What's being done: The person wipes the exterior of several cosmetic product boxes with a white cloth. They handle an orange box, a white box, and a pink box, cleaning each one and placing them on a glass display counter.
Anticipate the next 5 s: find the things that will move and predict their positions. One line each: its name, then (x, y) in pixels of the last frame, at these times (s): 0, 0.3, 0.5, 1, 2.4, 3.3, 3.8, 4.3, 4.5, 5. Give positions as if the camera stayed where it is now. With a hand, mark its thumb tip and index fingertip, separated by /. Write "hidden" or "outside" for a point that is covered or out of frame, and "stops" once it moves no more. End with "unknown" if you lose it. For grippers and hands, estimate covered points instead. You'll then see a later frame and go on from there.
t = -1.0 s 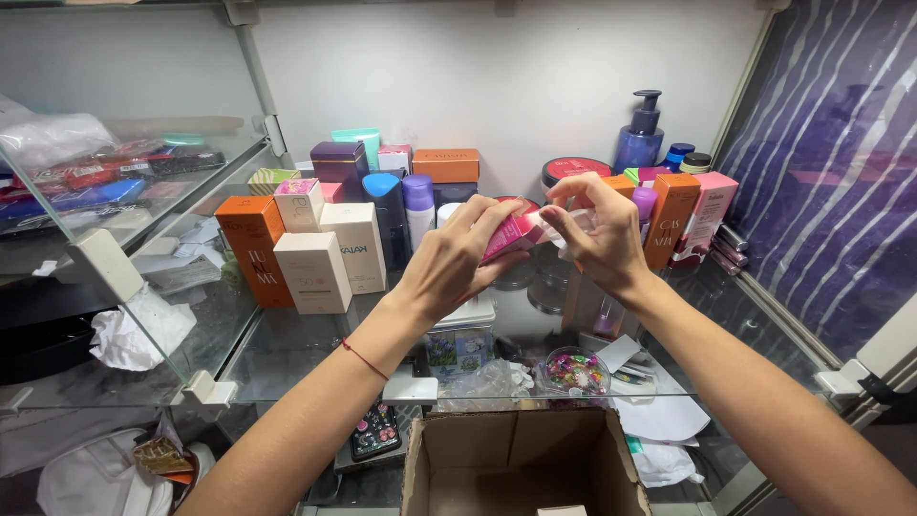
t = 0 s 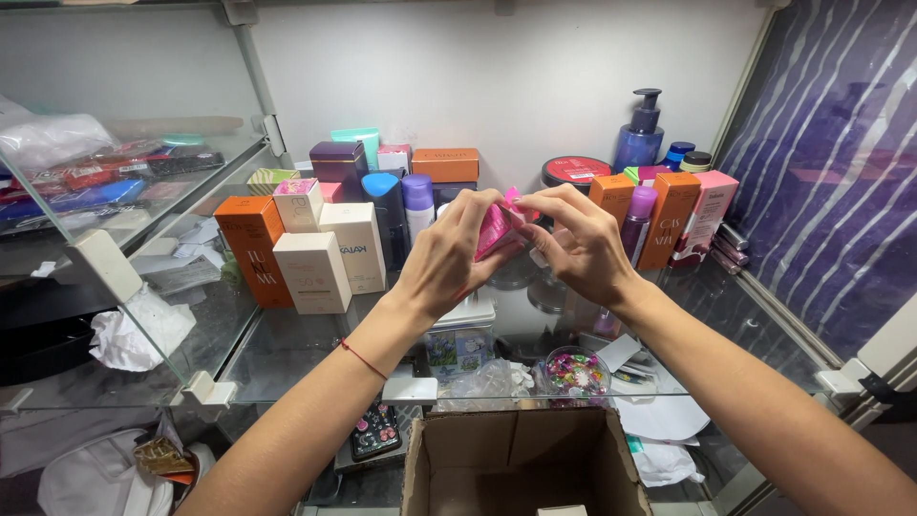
pink and white cosmetic box: (496, 229) (497, 229) (497, 230) (502, 234) (474, 253) (471, 225) (452, 207) (444, 196) (486, 218) (524, 243)
white wiping cloth: (542, 252) (536, 260) (536, 263) (524, 212) (487, 226) (481, 206) (466, 274) (507, 237) (544, 251) (568, 259)
left hand: (519, 249)/(502, 200) (515, 250)/(504, 206) (514, 246)/(505, 200) (522, 256)/(504, 201) (460, 185)/(487, 196) (466, 196)/(489, 187) (436, 181)/(469, 180) (427, 171)/(457, 165) (492, 208)/(482, 160) (519, 257)/(489, 177)
right hand: (522, 228)/(515, 204) (521, 232)/(508, 214) (513, 240)/(507, 213) (539, 219)/(523, 207) (485, 275)/(457, 263) (515, 244)/(483, 220) (474, 321)/(447, 321) (498, 286)/(491, 285) (526, 241)/(539, 195) (525, 240)/(525, 182)

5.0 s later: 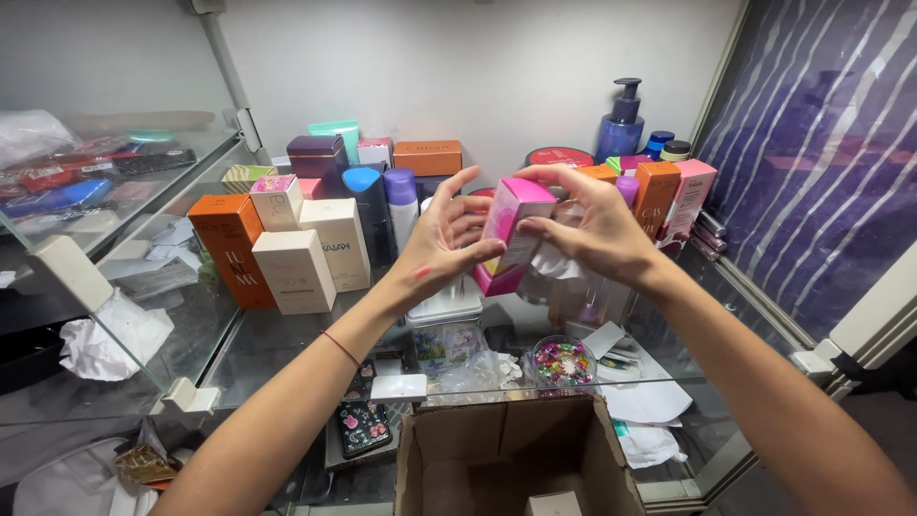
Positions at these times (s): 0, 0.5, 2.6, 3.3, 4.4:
pink and white cosmetic box: (512, 236) (706, 248) (703, 219) stops
white wiping cloth: (556, 252) (775, 260) hidden (561, 270) (566, 293)
left hand: (507, 252)/(474, 170) (496, 244)/(498, 202) (492, 236)/(495, 210) (492, 250)/(490, 252) (481, 283)/(456, 240)
right hand: (512, 234)/(511, 175) (711, 236)/(704, 198) outside/(568, 514) (526, 312)/(517, 289) (654, 278)/(595, 219)

